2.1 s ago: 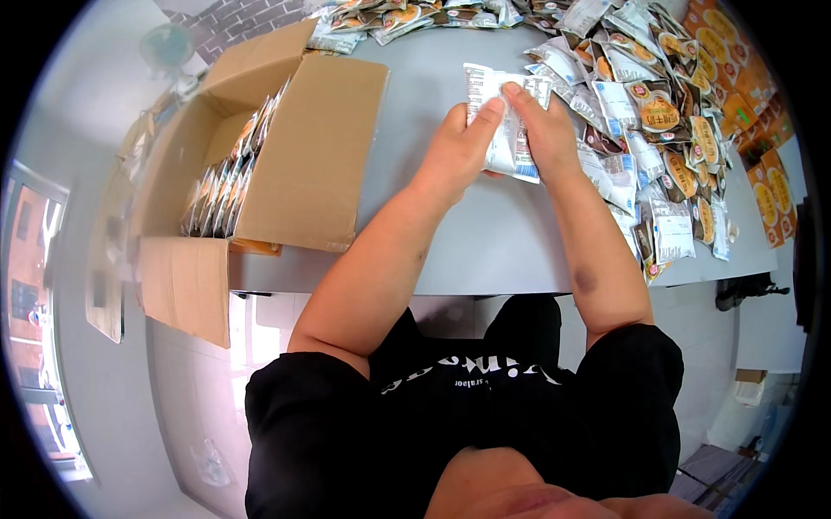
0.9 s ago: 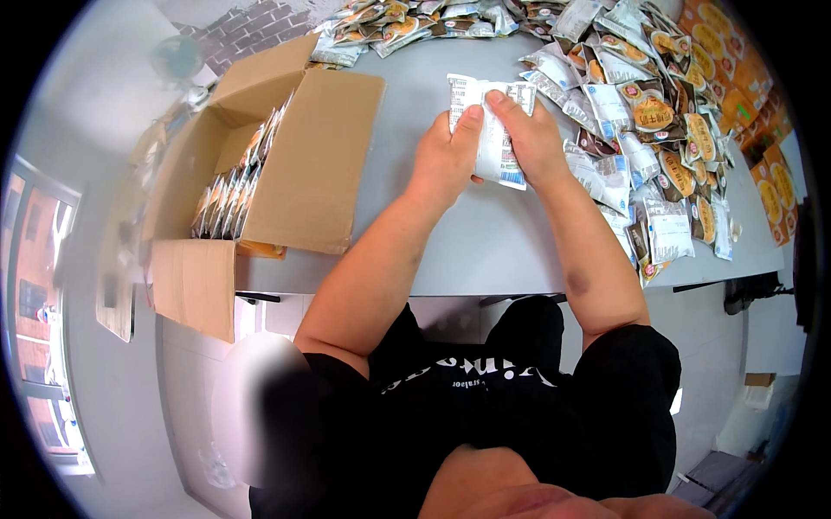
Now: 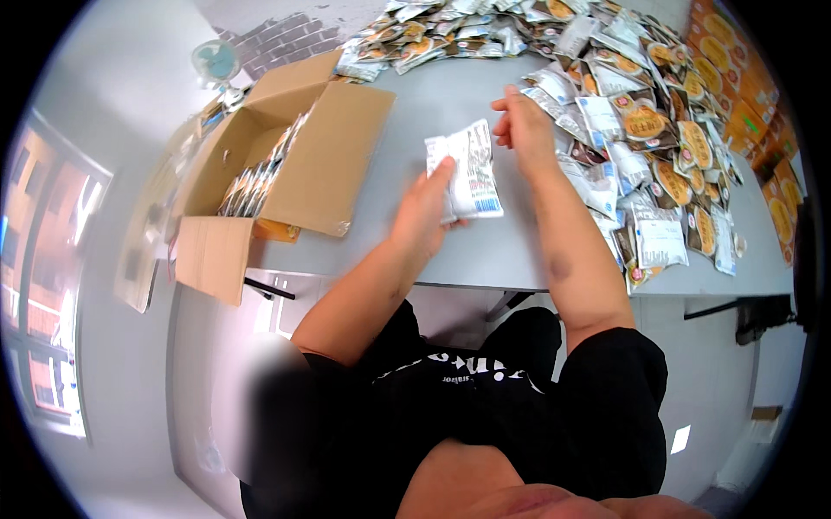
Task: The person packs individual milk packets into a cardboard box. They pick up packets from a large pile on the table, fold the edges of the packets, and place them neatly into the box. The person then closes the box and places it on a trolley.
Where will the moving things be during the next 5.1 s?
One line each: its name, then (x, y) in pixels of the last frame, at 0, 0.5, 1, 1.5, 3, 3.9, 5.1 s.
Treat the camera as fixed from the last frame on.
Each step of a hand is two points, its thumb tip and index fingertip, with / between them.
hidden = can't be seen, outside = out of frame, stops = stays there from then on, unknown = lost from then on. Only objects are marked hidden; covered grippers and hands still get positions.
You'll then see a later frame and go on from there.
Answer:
brown and white milk packet: (465, 173) (317, 166) (268, 116) (282, 126) hidden hidden hidden
crumpled white tissue: (740, 244) (740, 244) (740, 244) (740, 244) (740, 244) (738, 244) (512, 101)
left hand: (448, 160)/(460, 170) (323, 200)/(311, 164) (259, 134)/(252, 124) (273, 142)/(269, 139) (475, 297)/(495, 292) (540, 359)/(539, 348) (568, 376)/(572, 374)
right hand: (508, 91)/(495, 110) (494, 106)/(491, 124) (489, 110)/(488, 125) (427, 159)/(437, 167) (620, 86)/(610, 78) (738, 248)/(738, 259) (517, 99)/(522, 97)

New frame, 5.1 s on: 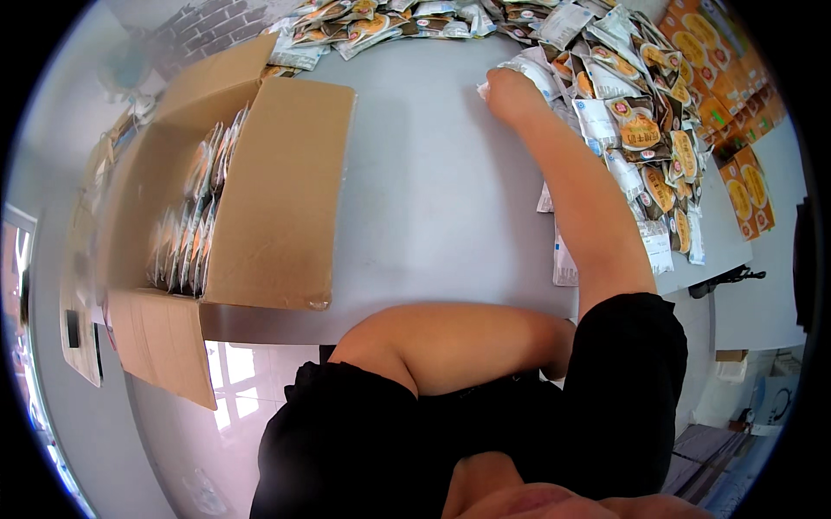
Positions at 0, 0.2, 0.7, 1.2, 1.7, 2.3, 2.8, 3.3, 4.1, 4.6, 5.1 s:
crumpled white tissue: (483, 91) (485, 94) (707, 207) (708, 216) stops
left hand: (560, 375)/(561, 370) (561, 374)/(563, 369) (550, 383)/(547, 369) (548, 379)/(544, 363) (543, 359)/(542, 351) (420, 318)/(413, 317) (388, 307)/(381, 308) (383, 305)/(376, 306) (383, 303)/(375, 302) (408, 303)/(401, 298) (417, 327)/(411, 330)
right hand: (488, 88)/(493, 85) (491, 97)/(491, 92) (714, 192)/(713, 188) (714, 227)/(720, 238) (692, 255)/(675, 248) (685, 239)/(672, 242) (690, 249)/(675, 250) (690, 255)/(675, 254) (688, 256)/(676, 254) (679, 249)/(669, 250) (662, 231)/(654, 243)

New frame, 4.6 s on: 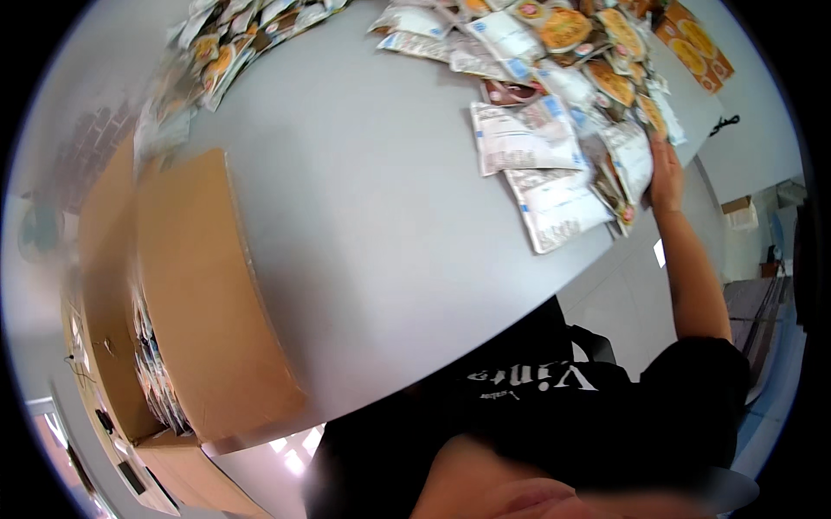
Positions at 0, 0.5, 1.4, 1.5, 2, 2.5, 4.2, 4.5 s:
brown and white milk packet: (630, 158) (626, 157) (444, 84) (363, 96) (386, 144) (397, 155) (386, 149) (385, 169)
left hand: (404, 302)/(396, 300) (422, 326)/(418, 329) (455, 125)/(398, 82) (374, 120)/(335, 89) (332, 118)/(358, 122) (328, 114)/(367, 120) (328, 111)/(349, 132) (316, 114)/(355, 118)
right hand: (657, 136)/(644, 140) (631, 125)/(627, 141) (421, 74)/(426, 91) (403, 62)/(403, 66) (367, 123)/(382, 116) (379, 109)/(373, 109) (370, 145)/(371, 152) (372, 174)/(376, 166)

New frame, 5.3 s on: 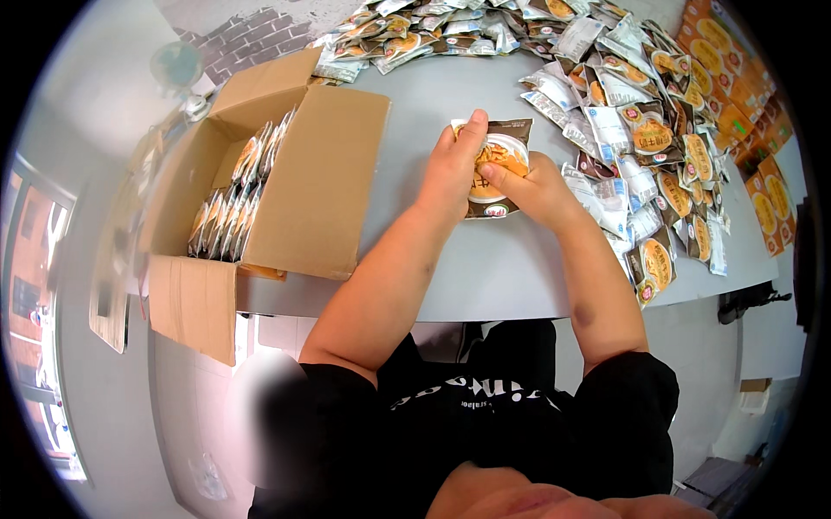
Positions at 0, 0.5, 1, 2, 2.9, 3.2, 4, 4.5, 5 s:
brown and white milk packet: (492, 169) (490, 170) (493, 178) (478, 155) (499, 169) (510, 174) (488, 166) (505, 173) (520, 182)
left hand: (468, 110)/(484, 130) (473, 117)/(461, 118) (510, 142)/(485, 144) (432, 103)/(460, 126) (476, 120)/(482, 136) (500, 132)/(497, 150) (461, 119)/(469, 131) (488, 128)/(488, 150) (520, 152)/(494, 176)
right hand: (483, 172)/(480, 172) (479, 182)/(484, 181) (476, 197)/(486, 196) (487, 150)/(494, 152) (514, 123)/(503, 143) (528, 120)/(512, 146) (506, 130)/(494, 142) (521, 120)/(499, 145) (523, 121)/(516, 146)

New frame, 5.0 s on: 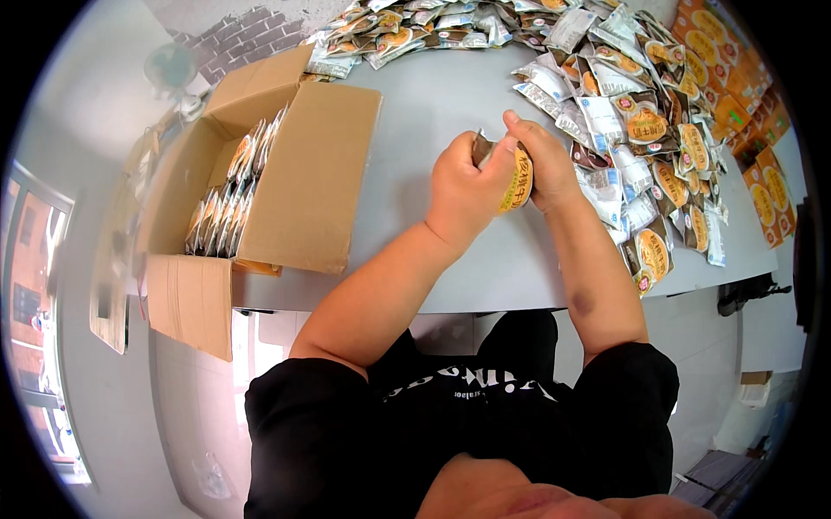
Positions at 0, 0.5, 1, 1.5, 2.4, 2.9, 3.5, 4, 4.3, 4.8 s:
brown and white milk packet: (510, 173) (480, 155) (475, 122) (515, 150) (508, 148) (503, 145) (495, 136) (512, 145) (501, 130) (480, 129)
left hand: (509, 142)/(484, 167) (447, 110)/(460, 125) (453, 115)/(469, 110) (533, 179)/(520, 164) (527, 166)/(515, 159) (519, 153)/(513, 153) (507, 144)/(504, 139) (530, 161)/(520, 157) (508, 133)/(505, 135) (439, 102)/(469, 116)
right hand: (512, 111)/(506, 137) (532, 100)/(500, 132) (538, 106)/(511, 100) (532, 103)/(514, 112) (529, 108)/(509, 117) (529, 105)/(507, 119) (520, 105)/(497, 117) (532, 107)/(506, 116) (534, 101)/(508, 113) (486, 129)/(485, 129)

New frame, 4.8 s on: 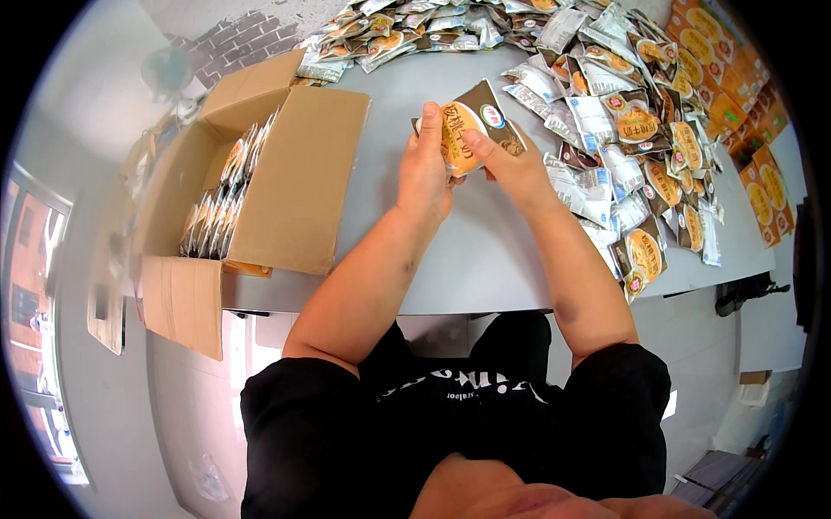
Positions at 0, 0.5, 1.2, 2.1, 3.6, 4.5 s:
brown and white milk packet: (467, 131) (469, 135) (473, 146) (502, 114) (470, 154) (481, 161)
left hand: (425, 105)/(456, 119) (424, 102)/(448, 114) (438, 102)/(453, 121) (436, 101)/(442, 122) (443, 108)/(455, 124) (467, 114)/(467, 130)
right hand: (471, 131)/(473, 131) (472, 141)/(467, 134) (472, 142)/(464, 131) (513, 107)/(511, 111) (465, 132)/(488, 149) (504, 110)/(486, 128)

